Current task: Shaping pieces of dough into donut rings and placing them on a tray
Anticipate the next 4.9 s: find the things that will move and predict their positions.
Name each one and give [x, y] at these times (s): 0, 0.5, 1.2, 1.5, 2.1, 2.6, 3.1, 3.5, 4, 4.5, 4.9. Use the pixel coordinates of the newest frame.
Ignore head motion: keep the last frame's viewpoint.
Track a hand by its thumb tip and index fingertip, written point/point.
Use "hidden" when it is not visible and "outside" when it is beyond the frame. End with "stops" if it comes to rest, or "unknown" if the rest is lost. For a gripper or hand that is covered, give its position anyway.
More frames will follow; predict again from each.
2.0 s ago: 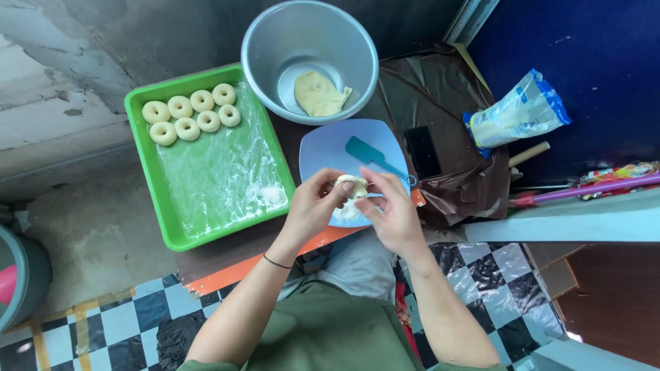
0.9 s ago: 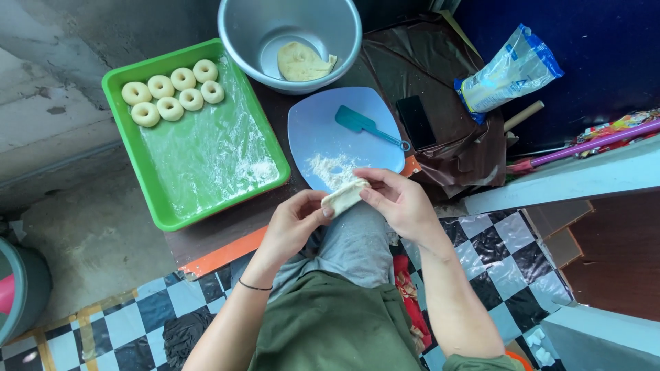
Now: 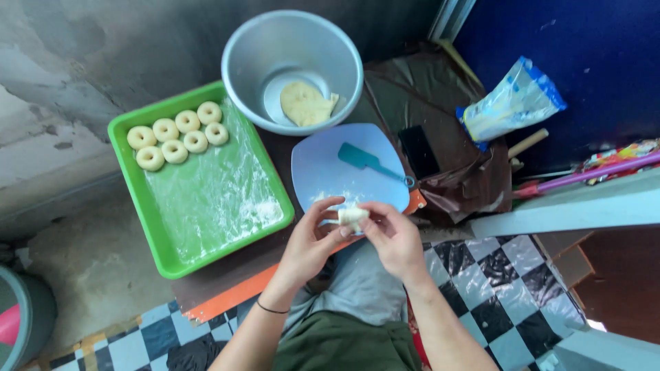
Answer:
small piece of dough: [353, 217] [351, 222] [347, 245] [354, 234] hidden hidden [352, 156] [355, 167] [353, 164] [364, 179] hidden
teal spatula: [370, 162] [370, 162] [370, 162] [370, 162] [371, 170] [348, 90] [305, 113] stops
light blue square plate: [350, 175] [350, 175] [350, 175] [350, 175] [350, 175] [342, 185] [345, 182] [345, 189] [347, 191] [343, 196] [345, 191]
left hand: [353, 229]/[344, 200] [335, 229]/[333, 217] [351, 247]/[348, 240] [347, 243]/[345, 229] [317, 251]/[316, 262] [310, 230]/[313, 230] [317, 223]/[311, 217] [319, 229]/[317, 227] [328, 227]/[316, 223] [324, 231]/[314, 228] [320, 231]/[316, 229]
right hand: [359, 222]/[359, 206] [370, 225]/[373, 213] [352, 256]/[350, 235] [368, 239]/[372, 211] [388, 189]/[397, 179] [383, 98]/[386, 90] [355, 161]/[349, 146] [348, 183]/[355, 161] [338, 180]/[351, 160] [371, 178]/[361, 168] [345, 159]/[356, 133]

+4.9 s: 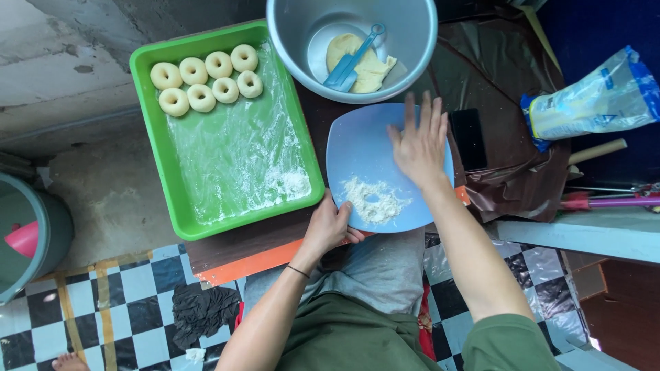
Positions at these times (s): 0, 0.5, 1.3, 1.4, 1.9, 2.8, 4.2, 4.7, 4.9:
small piece of dough: hidden hidden hidden hidden [433, 168] hidden hidden [425, 154] [423, 141]
left hand: [351, 206]/[346, 202] [349, 202]/[342, 194] [352, 204]/[345, 196] [350, 200]/[336, 191] [353, 199]/[335, 188] [353, 201]/[338, 191] [365, 202]/[341, 190] [365, 200]/[342, 186] [355, 201]/[338, 189]
right hand: [390, 126]/[410, 97] [396, 184]/[398, 152] [388, 104]/[414, 76] [383, 137]/[398, 110] [438, 169]/[437, 152] [391, 180]/[389, 150] [369, 142]/[379, 117] [423, 156]/[426, 144] [427, 144]/[423, 138]

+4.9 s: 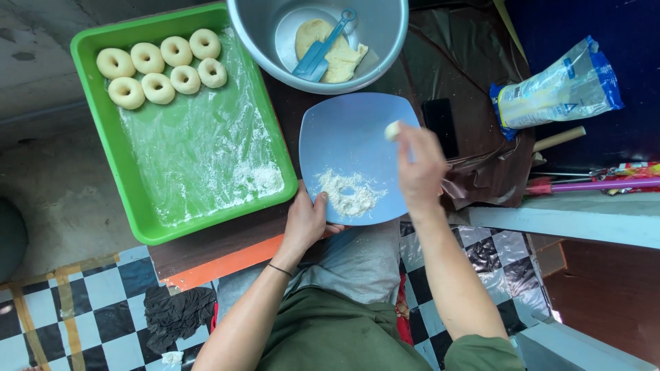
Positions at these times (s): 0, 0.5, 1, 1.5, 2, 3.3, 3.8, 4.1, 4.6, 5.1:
small piece of dough: [394, 131] [390, 152] [386, 170] [374, 143] [379, 163] [396, 132] [375, 143] [364, 148] [359, 146] [368, 147]
left hand: [327, 194]/[311, 182] [322, 194]/[315, 190] [318, 192]/[309, 190] [332, 193]/[316, 188] [331, 195]/[308, 182] [316, 188]/[310, 189] [319, 190]/[313, 192] [334, 193]/[317, 189] [338, 192]/[315, 183] [323, 194]/[317, 194]
right hand: [398, 134]/[393, 128] [351, 113]/[375, 84] [381, 185]/[379, 159] [372, 144]/[373, 138] [377, 162]/[374, 147] [390, 134]/[397, 123] [346, 145]/[361, 122] [352, 181]/[359, 147] [351, 176]/[356, 144] [361, 176]/[368, 142]

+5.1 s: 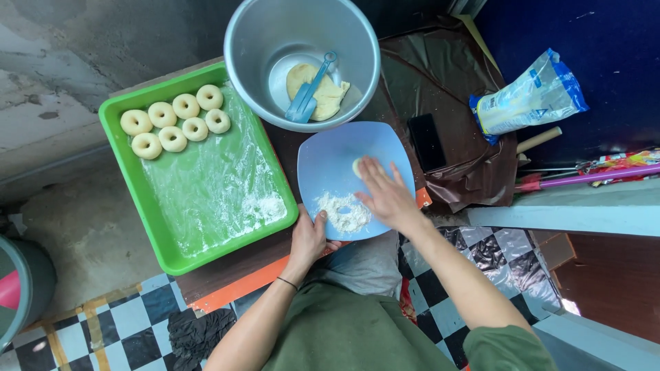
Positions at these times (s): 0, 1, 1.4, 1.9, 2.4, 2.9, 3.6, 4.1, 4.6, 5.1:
small piece of dough: [360, 167] [357, 168] [358, 179] [382, 164] [368, 169] [362, 166] [364, 164] hidden hidden hidden
right hand: [356, 194]/[359, 163] [355, 173]/[350, 163] [357, 183]/[357, 170] [378, 168]/[391, 147] [358, 181]/[368, 155] [346, 178]/[361, 152] [362, 156]/[368, 136] [361, 155]/[367, 136] [350, 171]/[347, 151] [345, 186]/[338, 169]

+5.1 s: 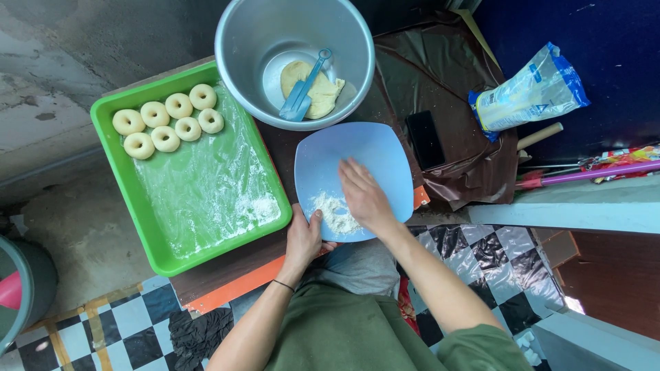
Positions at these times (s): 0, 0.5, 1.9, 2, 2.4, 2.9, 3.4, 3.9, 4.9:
small piece of dough: hidden hidden [372, 158] [370, 159] [363, 162] [362, 165] [362, 169] [362, 172] [375, 162]
right hand: [342, 184]/[336, 166] [354, 185]/[343, 174] [367, 163]/[368, 145] [355, 166]/[355, 149] [356, 162]/[356, 144] [341, 186]/[336, 165] [354, 192]/[343, 175] [358, 189]/[349, 178] [366, 162]/[373, 146]

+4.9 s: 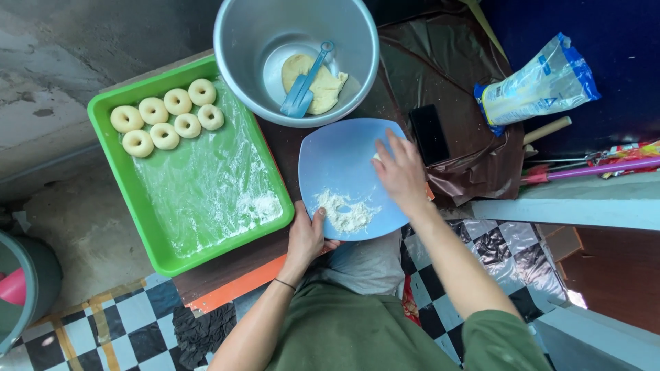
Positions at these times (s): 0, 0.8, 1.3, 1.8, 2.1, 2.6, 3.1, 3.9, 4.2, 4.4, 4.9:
right hand: [369, 158]/[376, 142] [368, 156]/[367, 144] [361, 157]/[361, 140] [346, 174]/[339, 162] [363, 160]/[360, 147] [348, 178]/[341, 164] [364, 185]/[355, 173] [369, 181]/[362, 166] [354, 179]/[349, 163] [371, 163]/[372, 148] [350, 165]/[350, 148]

